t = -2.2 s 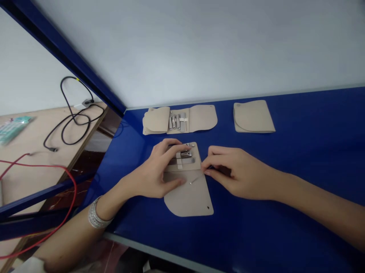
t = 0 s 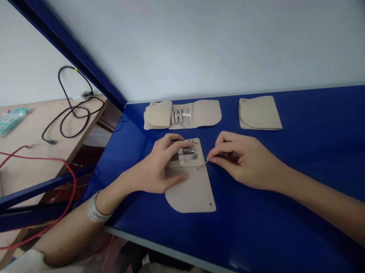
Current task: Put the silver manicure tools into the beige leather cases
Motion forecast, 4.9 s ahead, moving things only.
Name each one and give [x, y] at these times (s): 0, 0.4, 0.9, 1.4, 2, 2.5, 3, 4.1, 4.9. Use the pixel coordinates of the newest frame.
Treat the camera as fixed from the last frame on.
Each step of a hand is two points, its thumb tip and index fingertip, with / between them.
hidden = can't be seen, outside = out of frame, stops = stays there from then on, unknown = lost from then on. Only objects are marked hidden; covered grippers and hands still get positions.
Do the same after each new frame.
thin silver manicure pick: [201, 166] [201, 172] [202, 168] [202, 170] [203, 165] [197, 177] [198, 178] [209, 177] [210, 161]
right hand: [212, 158]/[208, 162] [210, 161]/[207, 166] [210, 159]/[209, 164] [210, 160]/[208, 165] [211, 159]/[209, 162] [210, 173]/[206, 176] [211, 175]/[208, 180] [205, 174]/[211, 174] [204, 167]/[214, 166]

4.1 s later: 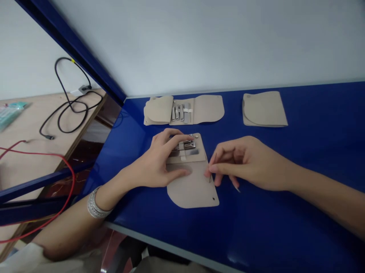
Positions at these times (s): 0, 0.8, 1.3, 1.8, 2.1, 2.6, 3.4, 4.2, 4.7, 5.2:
thin silver manicure pick: [211, 174] [212, 158] [211, 168] [211, 169] [215, 151] [206, 158] [208, 157] [216, 153] [210, 161] [204, 178]
right hand: [206, 171]/[213, 171] [205, 164]/[216, 163] [205, 171]/[217, 169] [204, 174]/[215, 172] [208, 155]/[217, 158] [206, 155]/[214, 159] [209, 154]/[219, 161] [212, 151]/[225, 160] [210, 156]/[225, 162] [205, 175]/[214, 181]

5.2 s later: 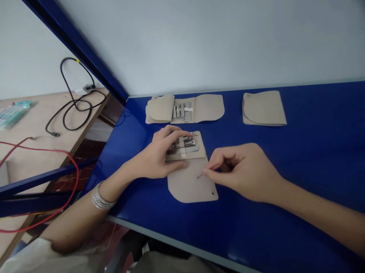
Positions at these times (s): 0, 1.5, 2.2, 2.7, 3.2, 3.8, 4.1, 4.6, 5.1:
thin silver manicure pick: [203, 174] [199, 178] [198, 177] [193, 196] [194, 194] [193, 196] [195, 191] [193, 195] [195, 189]
right hand: [204, 171]/[212, 177] [201, 175]/[210, 182] [198, 181]/[210, 188] [195, 196]/[208, 205] [196, 193]/[210, 203] [196, 193]/[209, 204] [197, 193]/[212, 203] [196, 195]/[206, 205] [197, 188]/[210, 199]

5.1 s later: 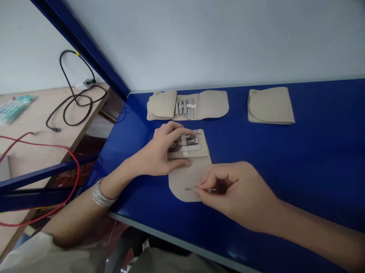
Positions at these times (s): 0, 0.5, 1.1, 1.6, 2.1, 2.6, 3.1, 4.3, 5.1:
open beige leather manicure case: [192, 162] [195, 170] [194, 170] [193, 159] [196, 152] [207, 176] [220, 191] [222, 195] [219, 198]
thin silver manicure pick: [197, 189] [197, 188] [197, 186] [205, 170] [214, 154] [205, 152] [206, 152] [209, 158] [213, 167]
left hand: [190, 165]/[195, 135] [198, 175]/[199, 137] [196, 173]/[199, 138] [184, 146]/[189, 130] [180, 133]/[182, 126] [186, 139]/[188, 139] [192, 152]/[193, 154] stops
right hand: [199, 187]/[213, 199] [201, 186]/[211, 199] [202, 184]/[212, 197] [205, 169]/[212, 179] [214, 155]/[218, 163] [212, 155]/[211, 161] [213, 154]/[215, 158] [214, 161]/[216, 157] [219, 171]/[213, 162]

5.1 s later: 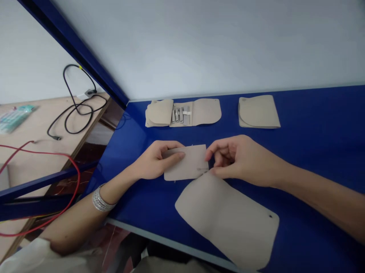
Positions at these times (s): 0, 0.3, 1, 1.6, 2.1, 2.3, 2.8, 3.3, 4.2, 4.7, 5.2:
open beige leather manicure case: [214, 199] [218, 195] [227, 192] [211, 168] [190, 152] [182, 146] [179, 146] [199, 158] stops
thin silver manicure pick: [208, 169] [198, 165] [193, 172] [209, 148] [207, 150] [204, 157] [201, 168] [206, 155] [208, 167] [212, 170] [219, 172]
left hand: [187, 154]/[189, 156] [189, 153]/[190, 156] [189, 156]/[198, 152] [184, 153]/[182, 140] [167, 133]/[162, 125] [161, 126]/[155, 121] [158, 128]/[160, 122] [169, 155]/[186, 150] [176, 157]/[190, 146] [183, 165]/[191, 147] [183, 165]/[190, 146]
right hand: [213, 173]/[208, 164] [203, 167]/[206, 163] [212, 167]/[199, 176] [218, 144]/[209, 147] [216, 147]/[207, 150] [214, 153]/[205, 158] [213, 163]/[202, 169] [216, 151]/[207, 154] [216, 160]/[209, 169] [220, 161]/[213, 171] [226, 163]/[223, 172]

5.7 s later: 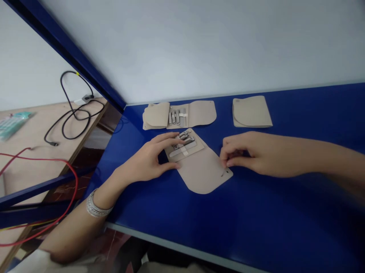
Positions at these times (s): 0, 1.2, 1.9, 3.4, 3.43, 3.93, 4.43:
thin silver manicure pick: [225, 171] [233, 166] [235, 165] [235, 165] [235, 165] [242, 157] [231, 151]
left hand: [180, 166]/[185, 143] [181, 166]/[185, 143] [180, 165]/[184, 142] [187, 169]/[178, 137] [187, 169]/[178, 137] [184, 165]/[177, 133] [184, 158]/[178, 130]
right hand: [228, 160]/[228, 171] [231, 170]/[231, 169] [239, 162]/[230, 162] [244, 164]/[232, 165] [243, 164]/[232, 164] [253, 151]/[247, 151] [241, 147]/[238, 142]

